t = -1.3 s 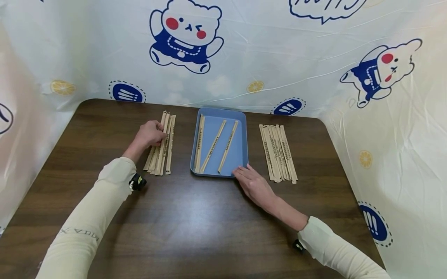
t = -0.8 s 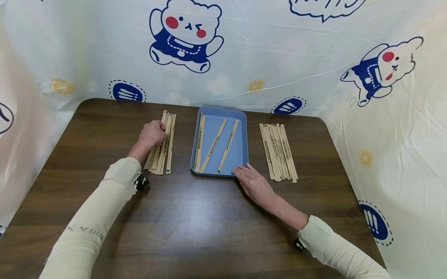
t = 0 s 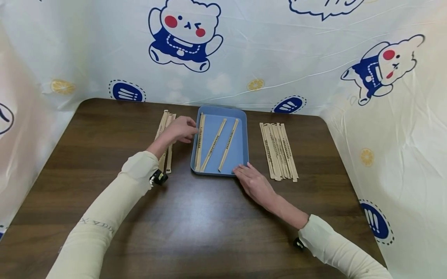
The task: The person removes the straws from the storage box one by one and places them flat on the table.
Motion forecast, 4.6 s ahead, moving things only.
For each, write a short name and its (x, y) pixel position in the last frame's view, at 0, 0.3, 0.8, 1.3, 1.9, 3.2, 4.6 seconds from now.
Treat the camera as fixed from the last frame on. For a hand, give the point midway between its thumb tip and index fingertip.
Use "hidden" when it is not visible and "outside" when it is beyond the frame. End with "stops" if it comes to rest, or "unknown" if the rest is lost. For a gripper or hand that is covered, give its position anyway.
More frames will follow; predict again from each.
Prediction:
paper-wrapped straw: (214, 145) (214, 145) (214, 145) (214, 145) (213, 144) (181, 135) (162, 140)
left hand: (190, 128) (200, 130) (207, 137) (206, 140) (206, 138) (176, 126) (164, 131)

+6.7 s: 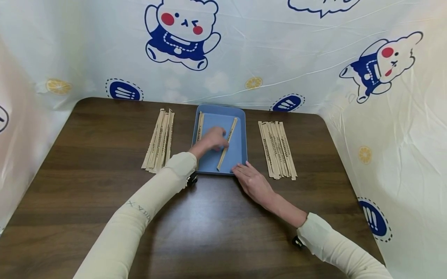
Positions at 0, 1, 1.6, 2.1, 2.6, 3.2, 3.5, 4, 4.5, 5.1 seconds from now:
paper-wrapped straw: (227, 143) (225, 143) (221, 138) (207, 130) (183, 126) (161, 131) (160, 134) (159, 137) hidden hidden
left hand: (219, 138) (221, 139) (216, 134) (201, 126) (176, 122) (153, 128) (152, 130) (157, 126) (192, 121) (210, 128)

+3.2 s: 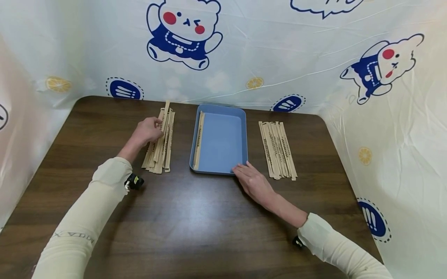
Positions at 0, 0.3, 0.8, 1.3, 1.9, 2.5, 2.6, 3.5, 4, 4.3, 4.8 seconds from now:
paper-wrapped straw: (198, 140) (198, 140) (198, 140) (198, 140) (198, 140) (201, 141) (202, 141) (203, 141) stops
paper-wrapped straw: (200, 141) (200, 141) (200, 141) (200, 141) (200, 141) (203, 142) (204, 142) (206, 143) stops
left hand: (153, 127) (153, 130) (158, 126) (193, 121) (211, 128) (205, 124) (204, 124) (206, 128) (202, 128) stops

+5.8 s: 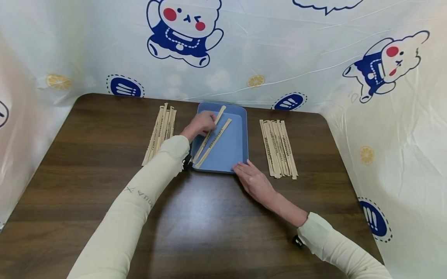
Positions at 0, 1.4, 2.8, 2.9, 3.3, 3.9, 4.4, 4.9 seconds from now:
paper-wrapped straw: (209, 133) (164, 131) hidden hidden hidden hidden hidden hidden
left hand: (207, 126) (159, 122) (197, 122) (201, 124) (209, 129) (211, 136) (211, 135) (210, 132)

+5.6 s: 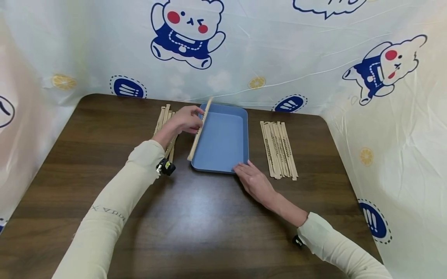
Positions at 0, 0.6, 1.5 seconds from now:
paper-wrapped straw: (200, 129) (172, 132) (166, 138)
left hand: (196, 119) (167, 123) (163, 129)

